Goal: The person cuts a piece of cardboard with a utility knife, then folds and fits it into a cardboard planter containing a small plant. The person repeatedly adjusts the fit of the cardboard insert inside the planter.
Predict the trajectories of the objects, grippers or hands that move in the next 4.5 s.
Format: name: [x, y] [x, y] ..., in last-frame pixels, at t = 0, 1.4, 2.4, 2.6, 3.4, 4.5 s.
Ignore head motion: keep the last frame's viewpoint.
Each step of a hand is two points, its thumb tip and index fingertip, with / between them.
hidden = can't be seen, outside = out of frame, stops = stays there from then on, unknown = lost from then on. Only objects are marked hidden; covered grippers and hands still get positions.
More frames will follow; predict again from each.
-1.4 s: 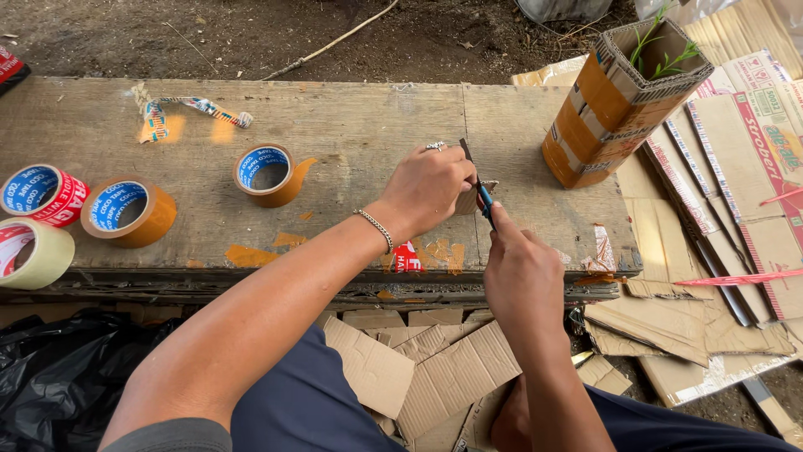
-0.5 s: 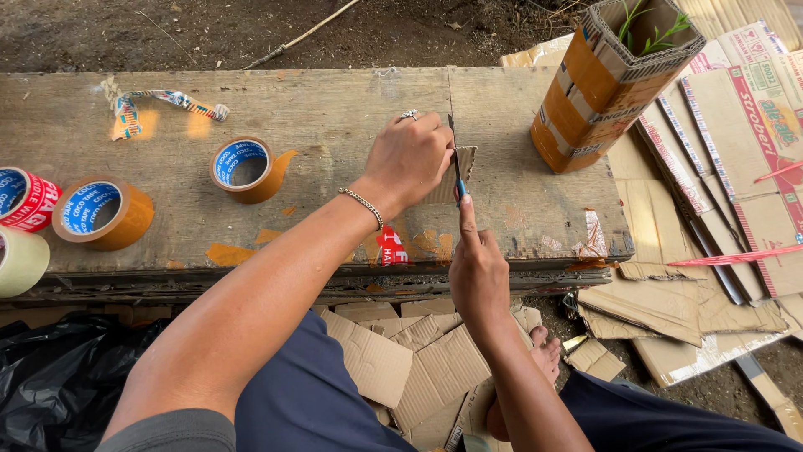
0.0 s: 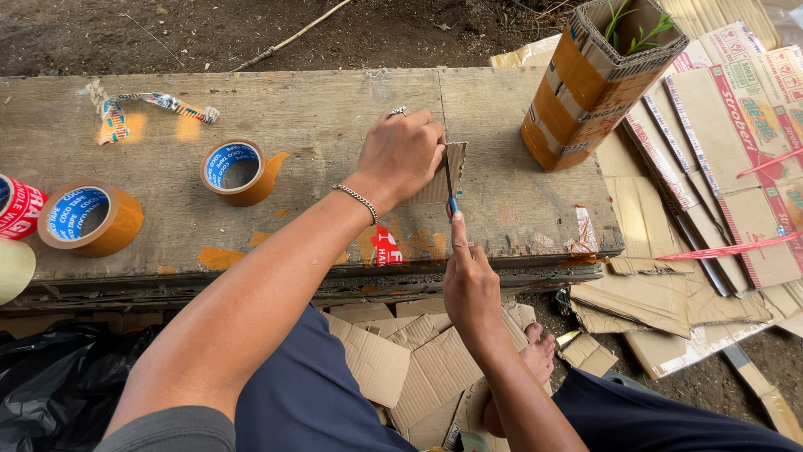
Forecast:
blue utility knife: [452, 205] [453, 190] [453, 216] [456, 221] [448, 202] [461, 242]
left hand: [441, 148]/[432, 147] [456, 161]/[445, 156] [453, 157]/[440, 141] [455, 155]/[441, 138] [446, 184]/[443, 158] [448, 173]/[436, 142]
right hand: [455, 255]/[463, 215] [463, 217]/[454, 179] [465, 263]/[462, 220] [467, 269]/[465, 226] [459, 233]/[454, 199] [479, 282]/[472, 244]

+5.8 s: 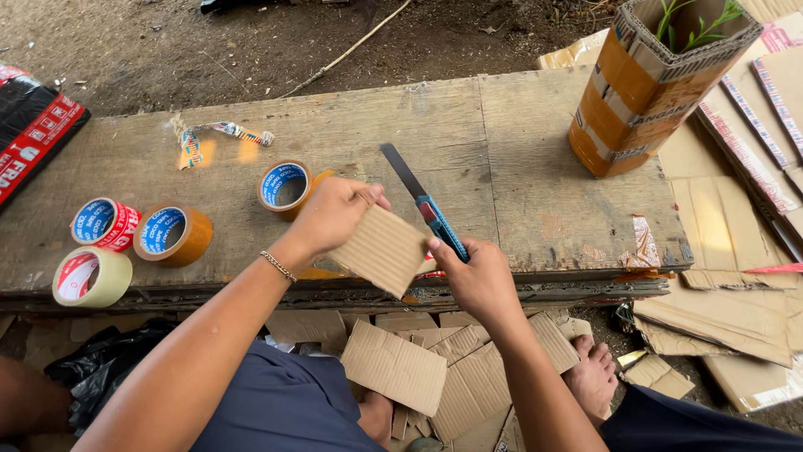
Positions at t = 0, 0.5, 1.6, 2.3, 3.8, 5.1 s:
blue utility knife: [425, 205] [544, 168] [495, 189] [508, 208] [519, 192] [472, 203]
small rectangular cardboard piece: [380, 249] [421, 191] [435, 193] [462, 204] [438, 189] [610, 166]
left hand: [380, 190]/[381, 208] [400, 191]/[403, 177] [418, 190]/[418, 181] [445, 200]/[442, 193] [405, 179]/[402, 180] [467, 217]/[466, 199]
right hand: [432, 242]/[445, 268] [518, 211]/[510, 211] [491, 228]/[492, 229] [510, 249]/[517, 238] [510, 245]/[536, 220] [609, 95]/[765, 44]

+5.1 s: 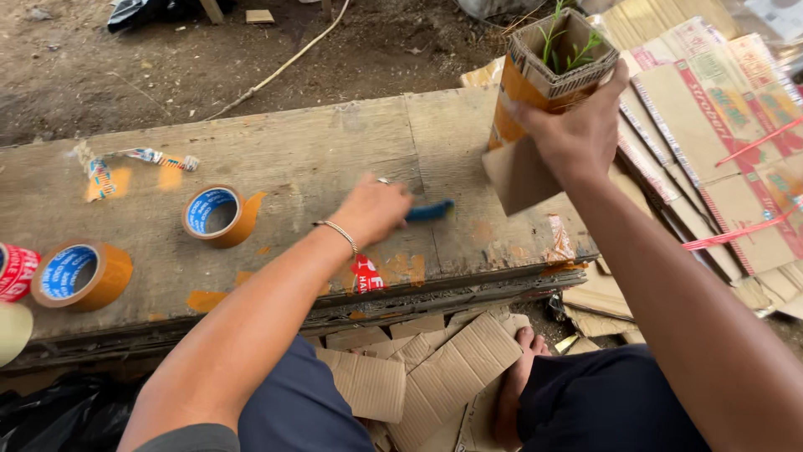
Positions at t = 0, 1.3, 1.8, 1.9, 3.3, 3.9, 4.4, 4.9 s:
blue utility knife: [408, 215] [278, 199] stops
small rectangular cardboard piece: [523, 173] [493, 248] [510, 258] [511, 258] [453, 118] [446, 114] [471, 116] [467, 120]
taped cardboard planter with small plant: [550, 98] [393, 172] [400, 178] [401, 176] [428, 194] stops
left hand: [404, 229]/[402, 212] [438, 203]/[335, 121] [423, 208]/[362, 127] [428, 207]/[356, 119] [436, 252]/[407, 132] [442, 258]/[393, 128] [429, 233]/[449, 189] [441, 243]/[441, 180]
right hand: [514, 111]/[626, 69] [448, 155]/[451, 130] [438, 175]/[434, 125] [441, 180]/[433, 124] [509, 96]/[483, 122] [488, 131]/[466, 132] [501, 119]/[486, 118] [500, 123]/[480, 125]

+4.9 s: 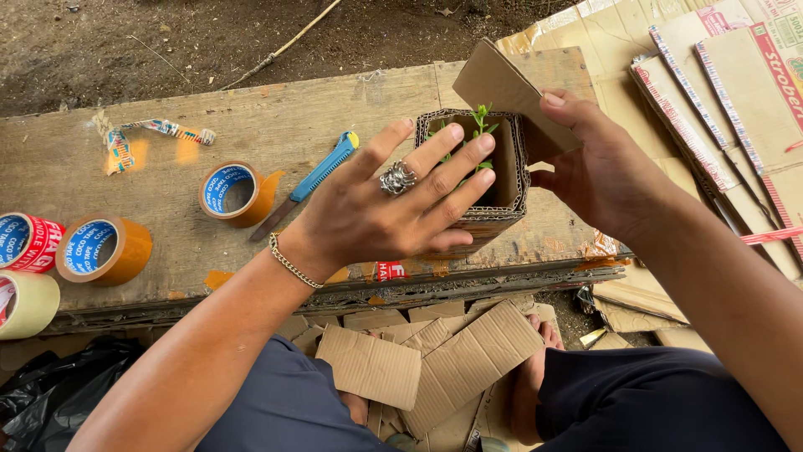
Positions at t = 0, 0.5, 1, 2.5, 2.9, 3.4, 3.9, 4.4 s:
small rectangular cardboard piece: [511, 95] [511, 94] [511, 96] [471, 99] stops
left hand: [474, 238]/[479, 168] [472, 242]/[474, 161] [478, 248]/[478, 148] [474, 227]/[445, 172] [475, 228]/[447, 174] [428, 183]/[395, 119] [448, 195]/[434, 122] [447, 216]/[445, 150]
right hand: [551, 101]/[524, 101] [549, 96]/[520, 103] [550, 99]/[518, 106] [475, 171]/[484, 87] [476, 160]/[482, 88] [475, 160]/[482, 88] [481, 157]/[488, 86] [481, 156]/[486, 85]

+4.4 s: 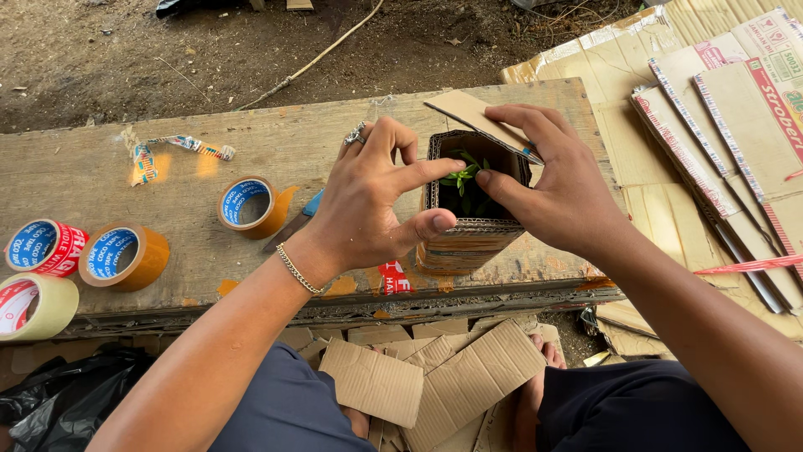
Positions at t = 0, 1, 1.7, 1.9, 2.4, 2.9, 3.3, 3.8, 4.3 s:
small rectangular cardboard piece: [482, 123] [483, 123] [490, 139] [497, 137] [500, 138] [539, 179] [565, 177] [549, 185] [530, 203]
left hand: [453, 233]/[452, 172] [465, 277]/[462, 210] [467, 266]/[464, 211] [469, 248]/[467, 203] [462, 250]/[460, 207] [461, 251]/[455, 211] [457, 251]/[456, 212] [453, 249]/[453, 209] [454, 249]/[450, 211]
right hand: [486, 178]/[491, 114] [482, 187]/[491, 111] [507, 171]/[491, 133] [522, 195]/[499, 146] [537, 200]/[529, 163] [580, 236]/[519, 159] [607, 232]/[547, 171] [525, 244]/[523, 173] [524, 176]/[544, 158]

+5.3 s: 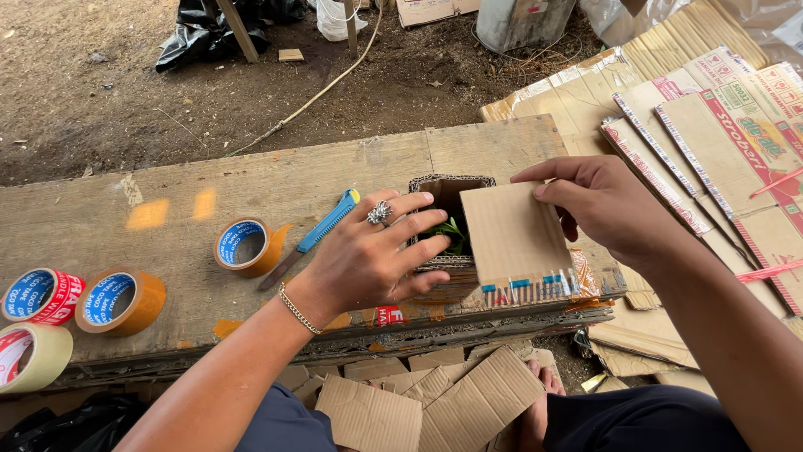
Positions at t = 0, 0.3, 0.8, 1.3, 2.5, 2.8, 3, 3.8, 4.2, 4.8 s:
small rectangular cardboard piece: [517, 244] [515, 224] [541, 158] [510, 113] [441, 141] [449, 146] [453, 148] [452, 148] [446, 167] [456, 170]
right hand: [539, 190]/[514, 190] [536, 170]/[525, 159] [595, 136]/[593, 131] [545, 144]/[547, 132] [480, 148]/[497, 161] [486, 151]/[502, 161] [490, 153]/[505, 165] [487, 156]/[504, 170] [485, 163]/[477, 118] [489, 181]/[462, 166]

